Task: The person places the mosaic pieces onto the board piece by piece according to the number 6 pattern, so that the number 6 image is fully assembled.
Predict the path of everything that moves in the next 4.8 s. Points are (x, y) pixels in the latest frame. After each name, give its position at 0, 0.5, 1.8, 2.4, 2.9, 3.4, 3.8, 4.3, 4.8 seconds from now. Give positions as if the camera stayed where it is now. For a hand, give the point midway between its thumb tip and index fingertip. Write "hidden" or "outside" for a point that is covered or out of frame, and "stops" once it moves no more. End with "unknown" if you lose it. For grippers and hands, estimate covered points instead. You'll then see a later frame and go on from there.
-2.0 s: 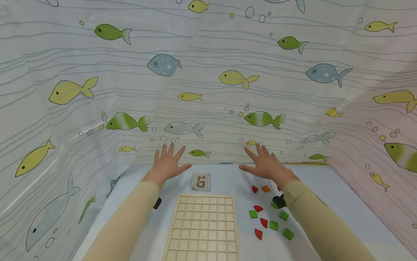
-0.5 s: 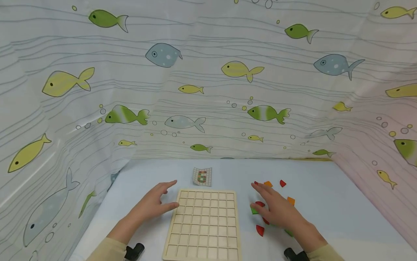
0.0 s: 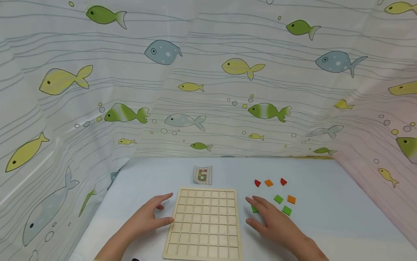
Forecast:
red quarter-circle mosaic piece: (261, 229) (261, 229) (261, 229) (258, 232) (257, 232) (258, 234) (258, 234) (254, 221) (235, 206)
left hand: (169, 207) (168, 224) (169, 230) stops
right hand: (243, 210) (250, 213) (258, 228) (254, 234) (255, 237) (253, 235) (252, 238) (250, 225) (231, 210)

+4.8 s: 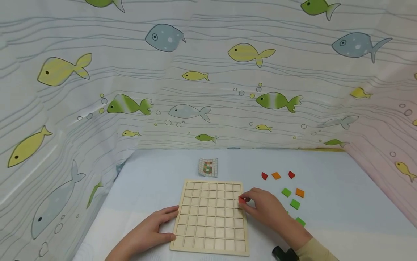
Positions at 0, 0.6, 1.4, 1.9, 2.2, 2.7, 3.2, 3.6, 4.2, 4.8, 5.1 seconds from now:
red quarter-circle mosaic piece: (242, 200) (225, 193) (220, 194) stops
right hand: (237, 205) (219, 195) (216, 200) (215, 201) (219, 198) (236, 200) (252, 203) (268, 206) (294, 201) (301, 194) (300, 195)

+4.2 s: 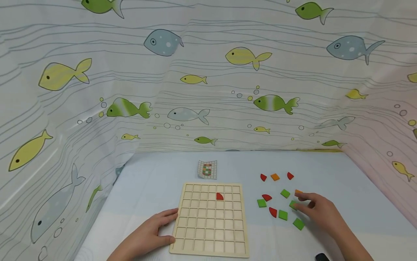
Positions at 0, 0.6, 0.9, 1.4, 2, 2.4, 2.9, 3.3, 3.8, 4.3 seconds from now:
orange square mosaic piece: (298, 193) (298, 193) (299, 194) (298, 194) (281, 189) (264, 190) (242, 194) (228, 195) (217, 195) (212, 196)
right hand: (292, 202) (299, 195) (298, 196) (297, 198) (279, 194) (260, 194) (239, 197) (226, 197) (215, 197) (208, 200)

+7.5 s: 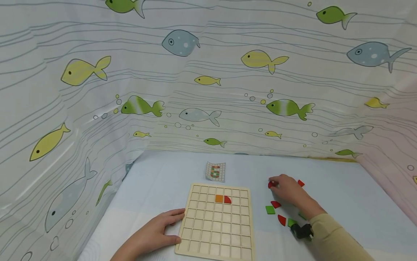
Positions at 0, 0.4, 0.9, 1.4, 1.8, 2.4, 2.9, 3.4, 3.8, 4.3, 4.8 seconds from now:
red quarter-circle mosaic piece: (271, 185) (268, 188) (265, 189) (252, 188) (240, 189) (222, 193) (213, 196) stops
right hand: (267, 187) (266, 191) (263, 192) (250, 192) (238, 193) (220, 196) (211, 200) (210, 203) (210, 204) (214, 200) (228, 199)

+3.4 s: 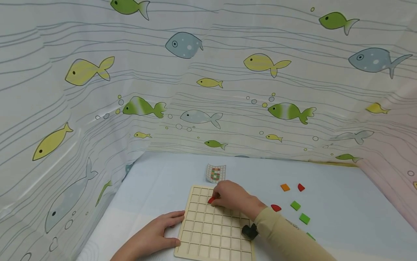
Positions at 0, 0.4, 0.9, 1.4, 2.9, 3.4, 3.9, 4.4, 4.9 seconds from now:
right hand: (210, 206) (210, 206) (215, 202) (228, 201) (280, 213) (289, 221) (288, 229) (288, 231) (288, 227)

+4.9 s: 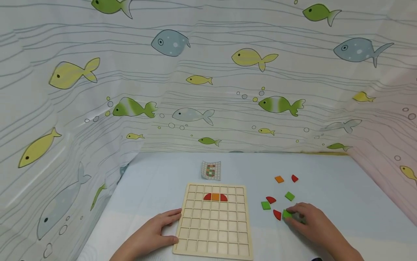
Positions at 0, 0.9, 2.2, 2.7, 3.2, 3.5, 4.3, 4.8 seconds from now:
green square mosaic piece: (287, 215) (271, 209) (230, 204) (221, 203) (213, 203) (209, 204) stops
right hand: (282, 218) (268, 214) (226, 208) (217, 206) (208, 206) (205, 208) (201, 208) (201, 208)

